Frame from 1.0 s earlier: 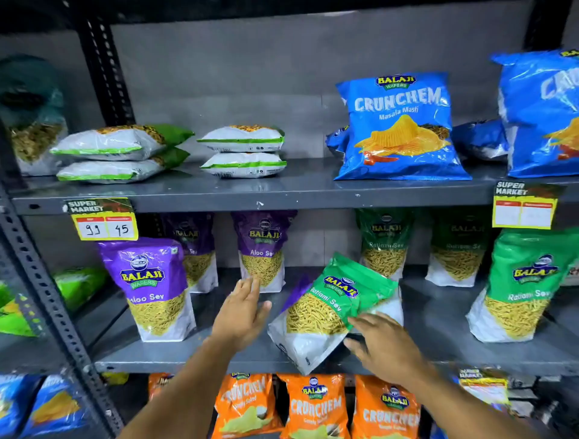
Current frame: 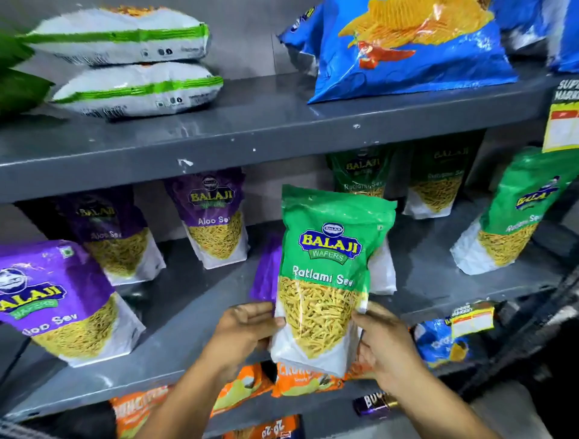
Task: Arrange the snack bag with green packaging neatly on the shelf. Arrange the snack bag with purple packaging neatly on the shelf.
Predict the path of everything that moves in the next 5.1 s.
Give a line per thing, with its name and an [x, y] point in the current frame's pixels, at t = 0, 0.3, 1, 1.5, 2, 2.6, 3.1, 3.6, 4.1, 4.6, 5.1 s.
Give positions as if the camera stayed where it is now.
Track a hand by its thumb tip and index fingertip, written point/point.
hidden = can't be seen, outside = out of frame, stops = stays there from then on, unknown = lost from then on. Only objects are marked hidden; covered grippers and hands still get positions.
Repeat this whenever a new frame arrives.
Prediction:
green Ratlami Sev snack bag: [326, 279] [393, 249] [431, 242] [438, 256] stops
purple Aloo Sev snack bag: [270, 270] [270, 270] [270, 270] [270, 270] [331, 271] [317, 270] [241, 245] [228, 251] [227, 251] [212, 262] [208, 270]
left hand: [284, 325]/[289, 315] [380, 316]/[377, 298] [429, 290]/[421, 275] [368, 313]/[372, 310] [355, 288]/[360, 290] [319, 306]/[317, 300] [217, 286]/[223, 281] [198, 283]/[204, 275] [195, 308]/[204, 291] [186, 317]/[193, 299] [179, 329]/[186, 307]
right hand: [348, 320]/[339, 313] [435, 272]/[423, 260] [457, 260]/[450, 240] [446, 318]/[441, 313] [347, 240]/[348, 238] [341, 253]/[342, 261] [278, 260]/[280, 267] [260, 270]/[250, 267] [269, 288]/[268, 271] [254, 310]/[250, 293] [251, 313]/[249, 300]

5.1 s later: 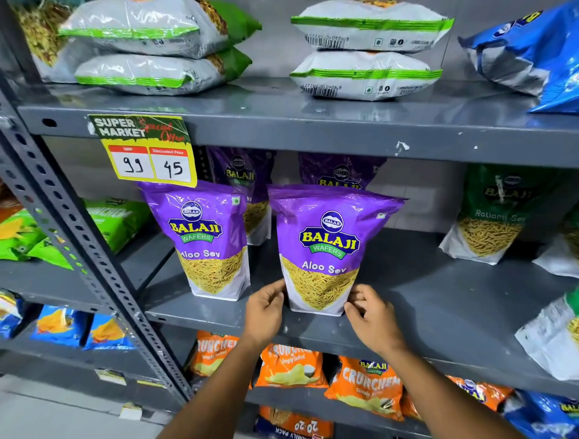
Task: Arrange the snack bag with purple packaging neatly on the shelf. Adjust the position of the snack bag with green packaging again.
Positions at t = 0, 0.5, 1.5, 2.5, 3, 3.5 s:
green Ratlami Sev snack bag: [556, 339] [556, 339] outside [499, 269] [497, 271] [494, 271]
left hand: [279, 295]/[293, 278] [280, 296]/[294, 281] [577, 363]/outside [495, 315]/[493, 299] [492, 318]/[490, 302] [500, 325]/[491, 302]
right hand: [346, 306]/[346, 293] [344, 306]/[347, 294] outside [567, 346]/[546, 320] [562, 349]/[542, 323] [563, 349]/[544, 324]

